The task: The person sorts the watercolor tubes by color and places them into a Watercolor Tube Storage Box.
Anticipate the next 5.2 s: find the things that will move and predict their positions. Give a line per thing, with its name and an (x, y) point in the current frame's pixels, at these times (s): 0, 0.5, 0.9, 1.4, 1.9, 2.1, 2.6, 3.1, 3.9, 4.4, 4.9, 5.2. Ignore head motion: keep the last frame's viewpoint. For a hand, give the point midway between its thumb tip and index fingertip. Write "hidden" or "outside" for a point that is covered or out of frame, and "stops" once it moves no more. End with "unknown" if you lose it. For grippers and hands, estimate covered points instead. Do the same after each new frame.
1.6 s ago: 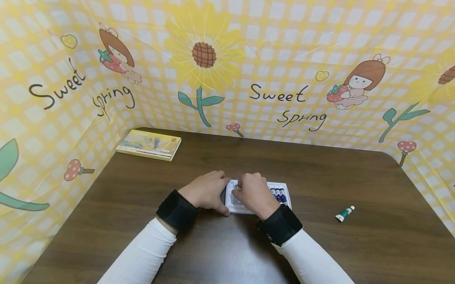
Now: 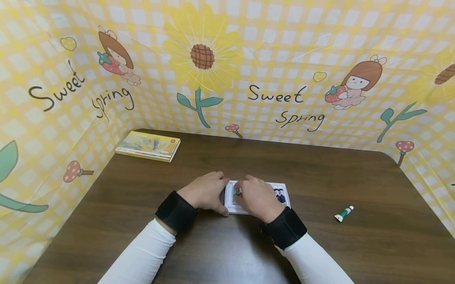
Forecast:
dark green paint tube: (344, 213) (344, 213) (343, 213) (343, 214) (341, 204) (340, 201) (339, 199) (343, 198) stops
right hand: (228, 193) (248, 185) (301, 181) (332, 201) (329, 195) (328, 193) (328, 193) (332, 190) (332, 193) (336, 193) stops

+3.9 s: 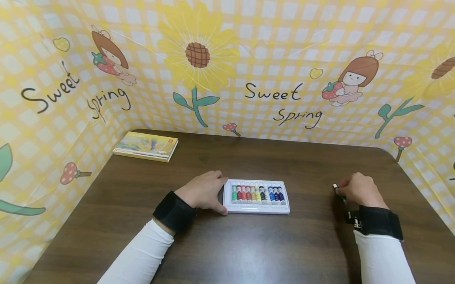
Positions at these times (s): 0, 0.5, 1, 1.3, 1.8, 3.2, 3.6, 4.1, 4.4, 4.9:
dark green paint tube: (341, 195) (344, 195) (343, 194) (342, 194) (325, 190) (262, 185) (246, 187) (235, 188) (231, 187) (229, 193)
right hand: (330, 190) (334, 190) (335, 192) (334, 191) (317, 188) (255, 187) (238, 188) (227, 189) (223, 188) (222, 188)

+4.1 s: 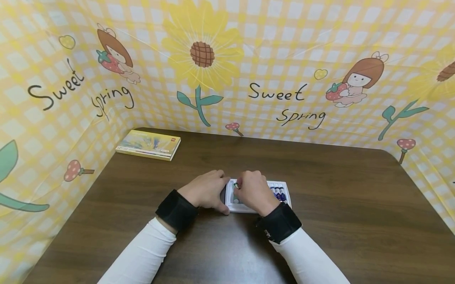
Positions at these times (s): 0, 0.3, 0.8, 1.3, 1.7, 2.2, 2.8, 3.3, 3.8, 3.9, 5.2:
yellow paint box sleeve: (149, 145) (149, 145) (149, 145) (149, 145) (149, 145) (149, 145) (149, 145) (149, 145) (149, 145) (149, 145) (149, 156)
left hand: (223, 195) (223, 197) (223, 196) (224, 196) (224, 196) (224, 195) (224, 195) (224, 195) (217, 188) (200, 174) (140, 155)
right hand: (229, 189) (226, 188) (225, 188) (225, 189) (225, 190) (228, 187) (266, 189) (276, 197) stops

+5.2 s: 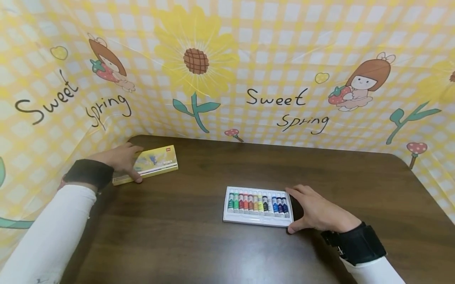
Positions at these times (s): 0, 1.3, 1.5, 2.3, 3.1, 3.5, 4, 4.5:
light green paint tube: (236, 203) (250, 186) (251, 184) (251, 183) (248, 194) (247, 198) (248, 200) (248, 203)
dark green paint tube: (231, 203) (246, 183) (246, 182) (246, 181) (242, 193) (242, 196) (243, 199) (243, 202)
white tray of paint tubes: (258, 207) (269, 194) (270, 194) (270, 193) (270, 201) (270, 202) (271, 204) (271, 207)
yellow paint box sleeve: (146, 164) (167, 187) (174, 190) (204, 195) (207, 198) stops
left hand: (137, 164) (158, 187) (165, 190) (190, 198) (195, 200) stops
right hand: (276, 208) (286, 205) (287, 204) (286, 205) (285, 205) (284, 206) stops

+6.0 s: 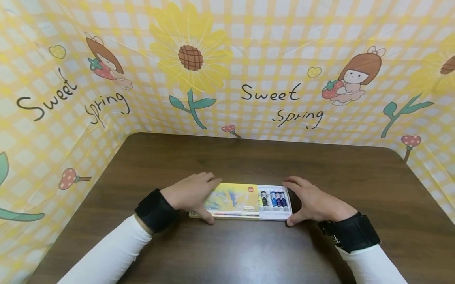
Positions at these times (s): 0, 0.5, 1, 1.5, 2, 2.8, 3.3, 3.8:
white tray of paint tubes: (260, 202) (260, 202) (263, 202) (268, 203) (274, 204) (277, 204) hidden hidden
yellow paint box sleeve: (225, 201) (225, 202) (228, 202) (233, 203) (237, 204) (241, 204) (243, 205) hidden
left hand: (210, 200) (190, 199) (192, 200) (197, 201) (201, 202) (203, 201) (205, 201) unknown

